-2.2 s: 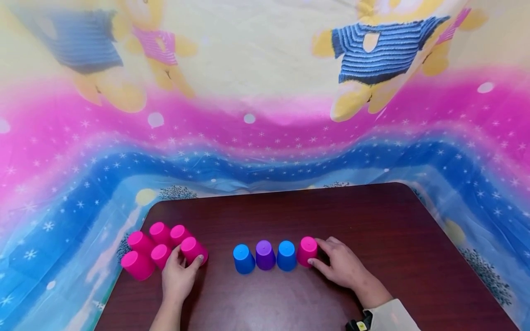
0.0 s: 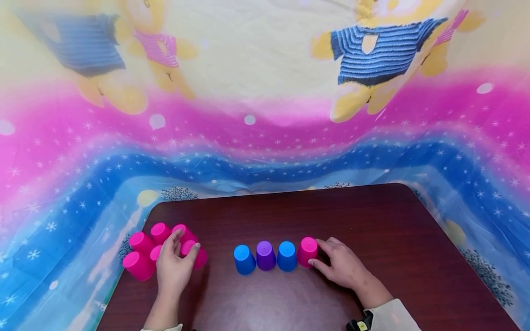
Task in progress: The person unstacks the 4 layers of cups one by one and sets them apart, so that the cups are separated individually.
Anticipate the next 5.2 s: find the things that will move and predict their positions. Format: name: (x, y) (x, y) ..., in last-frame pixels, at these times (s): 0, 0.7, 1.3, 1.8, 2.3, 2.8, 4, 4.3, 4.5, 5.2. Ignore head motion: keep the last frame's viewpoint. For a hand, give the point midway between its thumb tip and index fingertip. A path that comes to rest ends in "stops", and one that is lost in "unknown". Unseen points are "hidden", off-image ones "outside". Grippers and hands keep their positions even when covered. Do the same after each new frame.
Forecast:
blue plastic cup: (244, 259) (244, 259) (244, 259) (244, 259) (244, 258) (243, 258) (218, 262) (209, 267) (204, 269) (188, 277)
left hand: (191, 238) (208, 238) (227, 241) (240, 248) (246, 253) (245, 254) (218, 257) (209, 260) (204, 262) (186, 270)

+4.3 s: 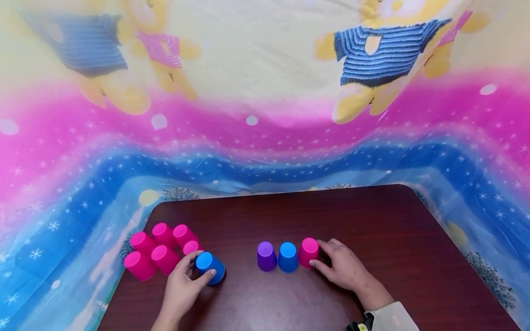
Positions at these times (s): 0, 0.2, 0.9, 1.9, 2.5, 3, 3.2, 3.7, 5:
blue plastic cup: (210, 268) (205, 269) (189, 278) (162, 285) (158, 285) (159, 286) (160, 286) (156, 281) (156, 281)
left hand: (211, 261) (205, 262) (188, 270) (162, 277) (156, 278) (157, 274) (155, 269) (181, 258) (255, 251)

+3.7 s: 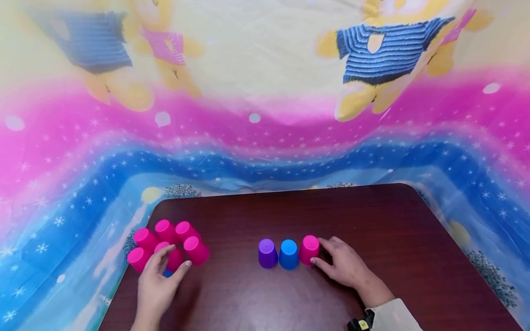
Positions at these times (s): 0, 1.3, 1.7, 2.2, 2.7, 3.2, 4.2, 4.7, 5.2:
purple plastic cup: (267, 253) (267, 253) (267, 253) (267, 252) (265, 252) (251, 258) (221, 264) (204, 267) (192, 269)
left hand: (183, 255) (257, 248) (265, 249) (270, 249) (266, 249) (252, 254) (218, 260) (201, 261) (189, 262)

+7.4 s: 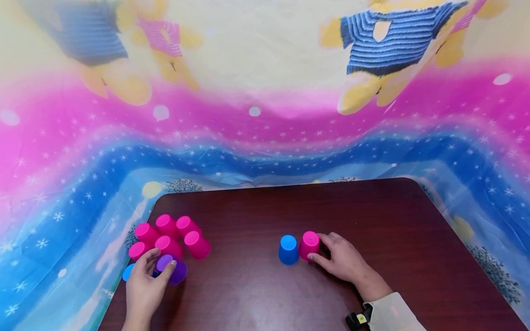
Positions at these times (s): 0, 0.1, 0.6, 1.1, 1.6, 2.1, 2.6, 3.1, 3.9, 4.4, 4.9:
blue plastic cup: (288, 249) (288, 249) (288, 249) (288, 249) (288, 249) (288, 249) (289, 250) (289, 249) (270, 251) (243, 255) (224, 255)
left hand: (168, 256) (169, 254) (183, 244) (226, 241) (258, 239) (280, 240) (291, 242) (293, 244) (273, 245) (243, 249) (223, 248)

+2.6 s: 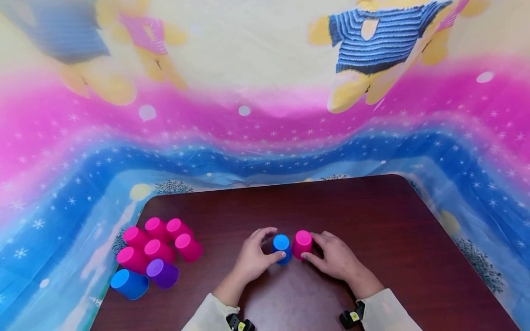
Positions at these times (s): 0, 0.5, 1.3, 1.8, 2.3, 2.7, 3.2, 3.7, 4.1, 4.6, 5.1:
blue plastic cup: (282, 249) (282, 249) (263, 251) (235, 256) (216, 257) (201, 262) (187, 268) (183, 269) stops
pink plastic cup: (302, 245) (302, 245) (302, 245) (302, 245) (302, 245) (302, 245) (302, 245) (301, 244) (300, 244) (288, 246) (242, 253)
left hand: (283, 242) (285, 244) (265, 245) (236, 250) (215, 250) (198, 255) (183, 261) (180, 263) unknown
right hand: (306, 247) (306, 247) (307, 248) (306, 248) (306, 248) (306, 248) (306, 248) (305, 248) (304, 248) (291, 249) (247, 255)

